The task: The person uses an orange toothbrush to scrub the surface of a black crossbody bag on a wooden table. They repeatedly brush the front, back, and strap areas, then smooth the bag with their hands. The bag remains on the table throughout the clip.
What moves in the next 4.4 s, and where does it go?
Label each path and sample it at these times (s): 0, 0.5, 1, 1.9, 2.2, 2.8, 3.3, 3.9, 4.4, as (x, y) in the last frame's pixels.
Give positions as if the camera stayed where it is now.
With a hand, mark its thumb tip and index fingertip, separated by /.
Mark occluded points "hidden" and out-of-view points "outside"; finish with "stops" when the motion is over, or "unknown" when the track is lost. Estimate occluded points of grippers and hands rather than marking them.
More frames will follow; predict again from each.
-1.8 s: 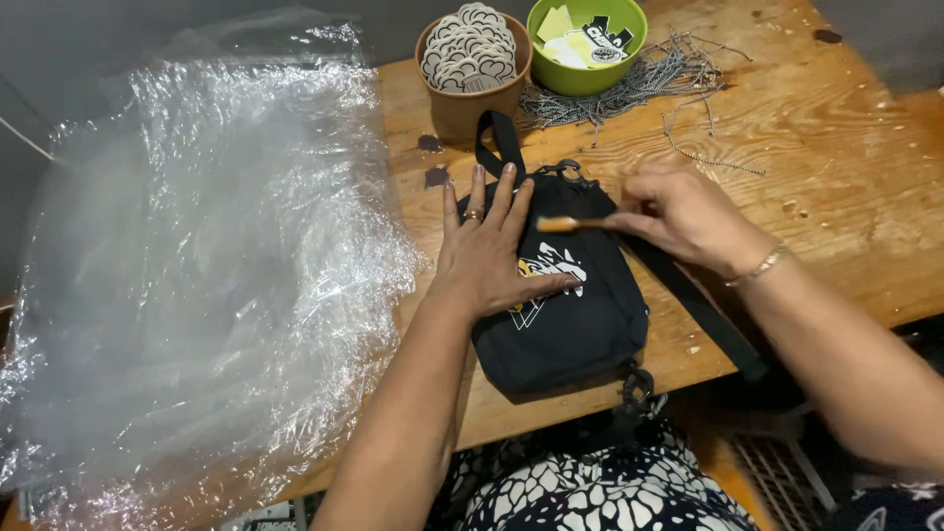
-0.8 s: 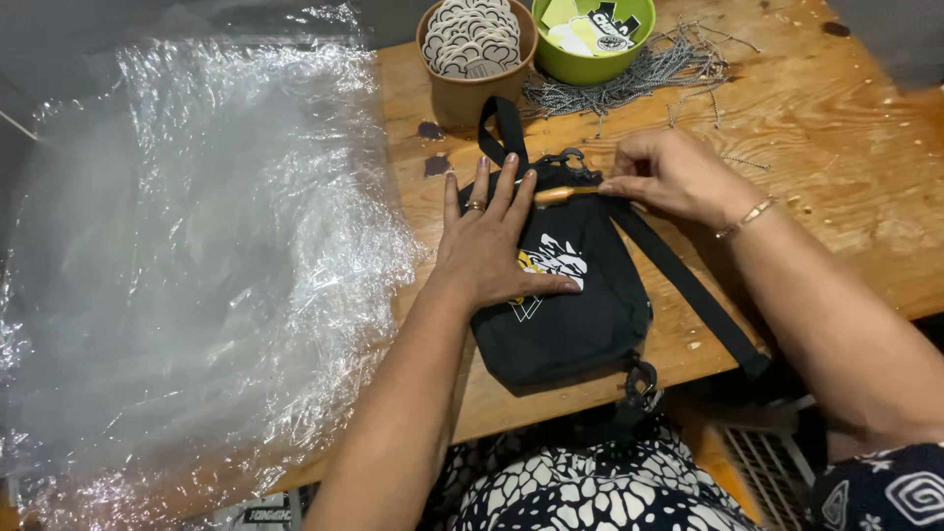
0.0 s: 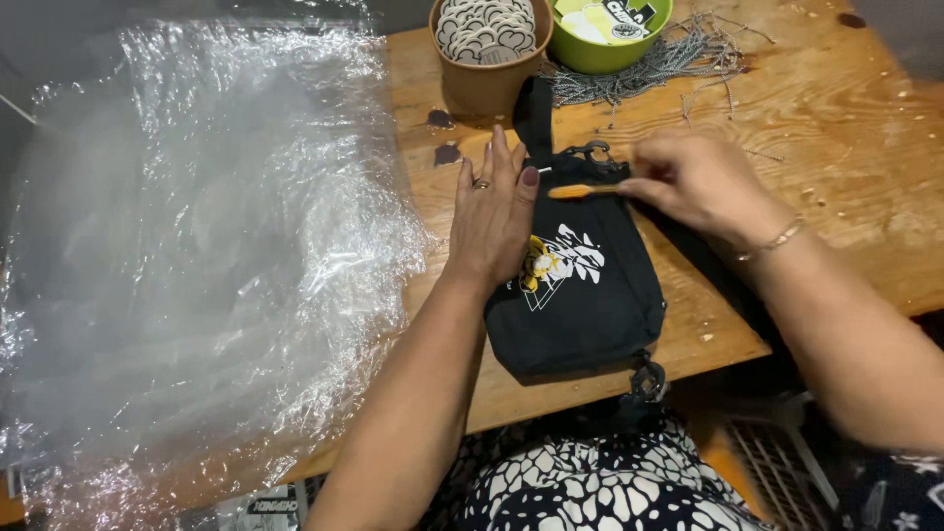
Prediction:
orange toothbrush: (602, 189) (618, 172) (580, 319) (616, 290) (638, 272) (667, 169) (705, 163) (673, 160) (654, 167)
black crossbody bag: (569, 267) (573, 264) (561, 263) (560, 261) (556, 257) (565, 232) (601, 227) (596, 229) (594, 248)
left hand: (538, 173)/(507, 131) (548, 179)/(531, 151) (547, 179)/(531, 154) (534, 205)/(511, 153) (529, 200)/(503, 148) (514, 203)/(460, 168) (515, 245)/(507, 249) (574, 246)/(528, 196) (598, 275)/(515, 188)
right hand: (626, 190)/(646, 185) (632, 177)/(656, 174) (601, 314)/(632, 302) (641, 289)/(670, 280) (677, 267)/(689, 267) (690, 174)/(708, 167) (742, 185)/(754, 177) (710, 199)/(699, 182) (689, 199)/(677, 192)

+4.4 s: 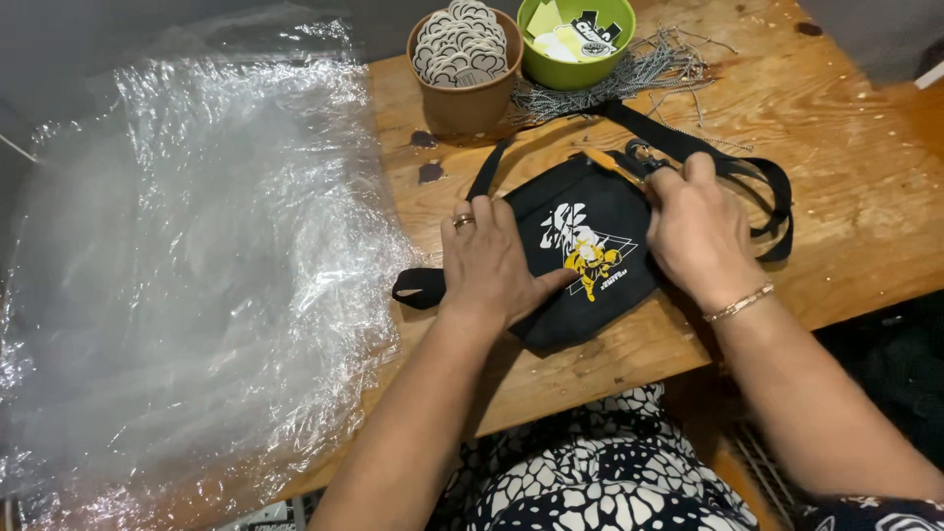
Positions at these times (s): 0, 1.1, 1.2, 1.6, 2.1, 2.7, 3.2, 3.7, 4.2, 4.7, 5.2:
orange toothbrush: (625, 174) (553, 233) (633, 179) (655, 182) (657, 193) (629, 211) (549, 270) (551, 267) (606, 298) (647, 220) (664, 257)
black crossbody bag: (572, 254) (576, 257) (577, 259) (581, 261) (579, 262) (568, 270) (577, 258) (572, 258) (572, 244) (577, 233) (545, 241)
left hand: (577, 279)/(494, 201) (575, 288)/(495, 178) (576, 291)/(500, 180) (574, 289)/(507, 182) (571, 287)/(521, 193) (546, 299)/(537, 242) (518, 182)/(510, 195) (536, 199)/(510, 209) (503, 216)/(510, 205) (520, 216)/(543, 191) (517, 255)/(519, 250)
right hand: (660, 202)/(649, 197) (602, 270)/(579, 252) (673, 214)/(660, 200) (694, 215)/(682, 192) (693, 225)/(687, 207) (668, 229)/(664, 212) (575, 293)/(562, 280) (591, 300)/(567, 275) (660, 311)/(646, 303) (685, 236)/(685, 228) (710, 268)/(696, 254)

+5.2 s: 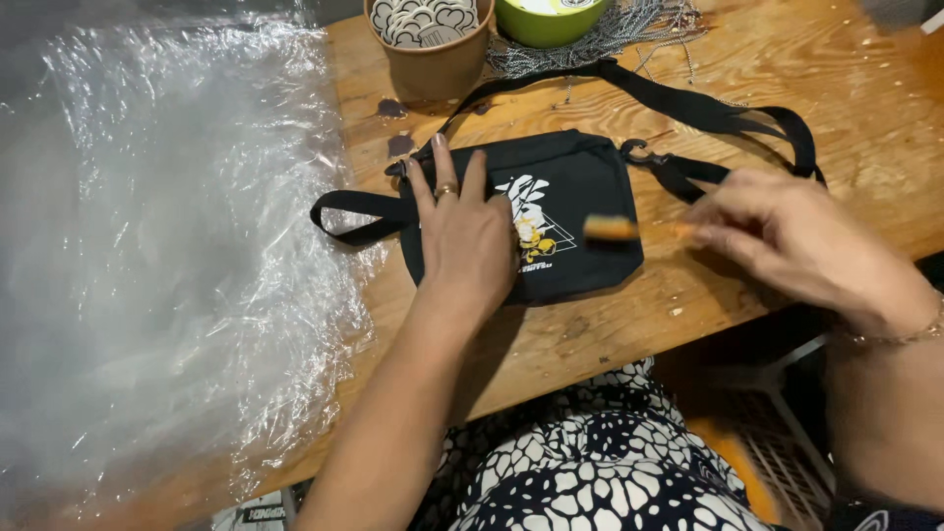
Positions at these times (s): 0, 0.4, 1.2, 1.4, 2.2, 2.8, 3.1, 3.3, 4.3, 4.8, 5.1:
orange toothbrush: (652, 230) (662, 153) (635, 120) (573, 142) (609, 73) (741, 128) (639, 79) (541, 176) (504, 159) (595, 128) (537, 145)
black crossbody bag: (525, 218) (523, 216) (522, 216) (527, 221) (560, 210) (513, 197) (528, 198) (520, 201) (531, 235) (523, 231) (514, 238)
left hand: (496, 234)/(497, 229) (561, 238)/(531, 180) (556, 234)/(530, 177) (511, 175)/(478, 155) (490, 150)/(467, 146) (579, 290)/(574, 273) (557, 211)/(543, 202) (542, 236)/(517, 211) (559, 235)/(484, 182) (563, 213)/(478, 179) (556, 222)/(464, 150)
right hand: (700, 241)/(685, 226) (712, 161)/(702, 147) (653, 143)/(666, 124) (577, 168)/(581, 112) (626, 115)/(635, 100) (816, 143)/(785, 138) (642, 119)/(661, 97) (557, 201)/(565, 149) (532, 162)/(547, 165) (637, 140)/(650, 159) (569, 153)/(572, 145)

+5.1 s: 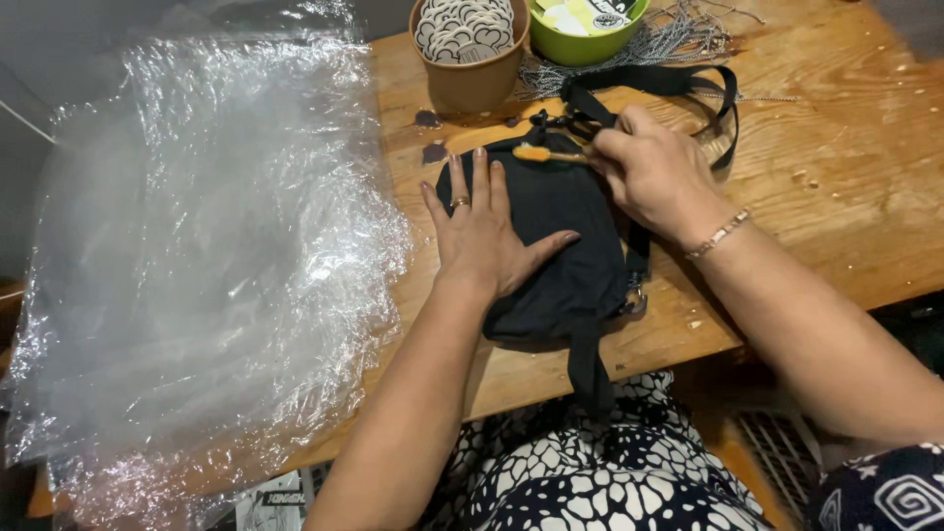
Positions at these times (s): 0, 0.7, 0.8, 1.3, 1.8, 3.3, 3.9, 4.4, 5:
orange toothbrush: (563, 156) (591, 157) (604, 208) (618, 218) (624, 207) (556, 150) (532, 158) (549, 148) (560, 263)
left hand: (578, 229)/(494, 158) (567, 236)/(494, 160) (575, 256)/(496, 161) (574, 274)/(493, 161) (573, 278)/(493, 162) (576, 272)/(473, 146) (576, 274)/(471, 145) (575, 263)/(463, 139) (519, 157)/(487, 149)
right hand: (594, 165)/(597, 158) (622, 155)/(623, 150) (637, 206)/(635, 201) (657, 208)/(657, 215) (663, 203)/(662, 206) (588, 144)/(589, 138) (565, 154)/(566, 147) (577, 148)/(577, 142) (585, 241)/(589, 246)

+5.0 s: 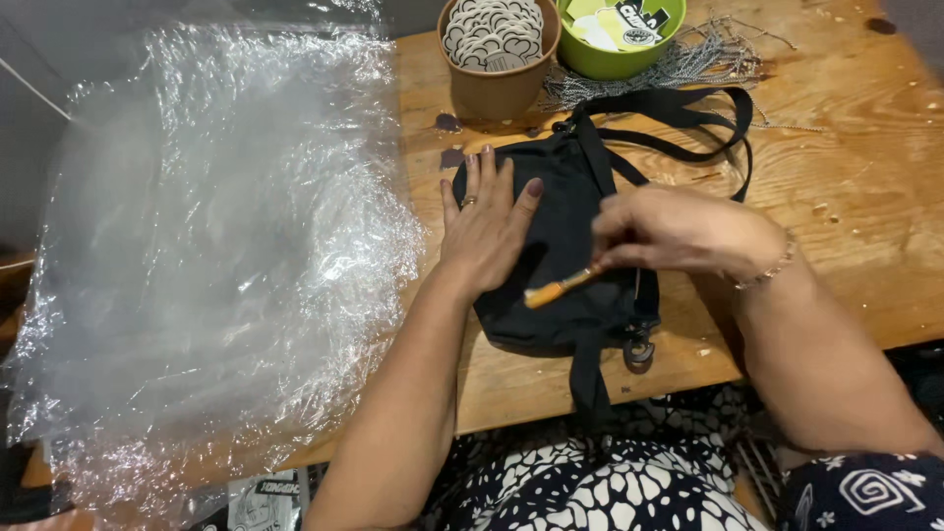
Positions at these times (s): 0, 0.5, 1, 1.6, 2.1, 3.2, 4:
orange toothbrush: (572, 282) (584, 295) (636, 286) (671, 212) (522, 240) (619, 176) (678, 180)
left hand: (541, 175)/(507, 161) (544, 195)/(514, 167) (540, 214)/(514, 169) (543, 234)/(523, 185) (600, 316)/(563, 258) (587, 279)/(507, 205) (588, 285)/(519, 203)
right hand: (599, 262)/(602, 267) (608, 285)/(639, 280) (678, 272)/(681, 274) (723, 213)/(718, 203) (559, 235)/(555, 233) (665, 186)/(664, 177) (727, 182)/(720, 178)

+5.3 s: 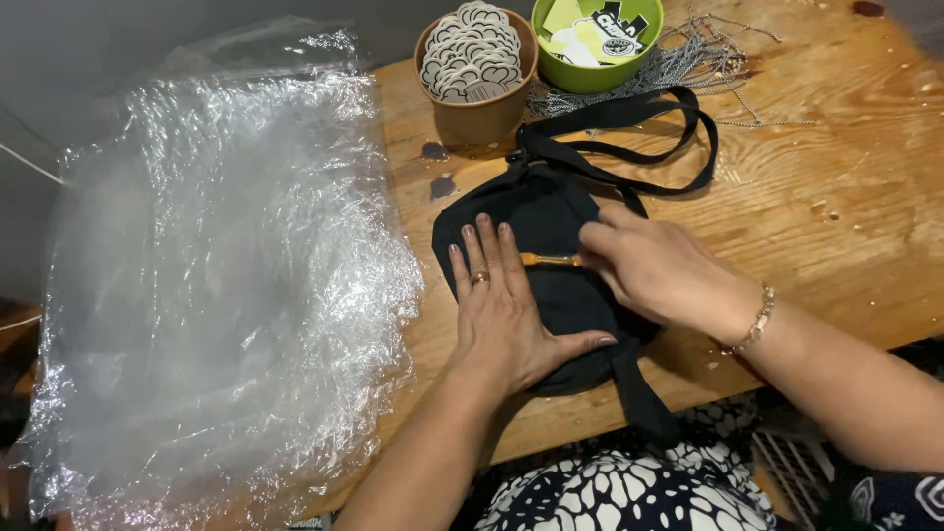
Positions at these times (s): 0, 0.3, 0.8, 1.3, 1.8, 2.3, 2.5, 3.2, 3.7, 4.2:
orange toothbrush: (558, 260) (596, 261) (629, 318) (596, 345) (640, 177) (569, 234) (687, 196) (636, 172) (756, 80) (882, 24)
left hand: (610, 342)/(500, 225) (610, 344)/(504, 222) (585, 304)/(514, 225) (582, 299)/(524, 234) (602, 336)/(519, 234) (600, 334)/(516, 238) (597, 338)/(519, 240) (611, 255)/(578, 234) (606, 222)/(568, 223) (558, 204)/(542, 227)
right hand: (585, 262)/(596, 255) (637, 266)/(650, 262) (698, 311)/(668, 304) (647, 342)/(630, 332) (684, 184)/(690, 174) (607, 242)/(611, 226) (737, 198)/(734, 194) (636, 223)/(654, 175) (760, 155)/(759, 134) (798, 105)/(812, 121)

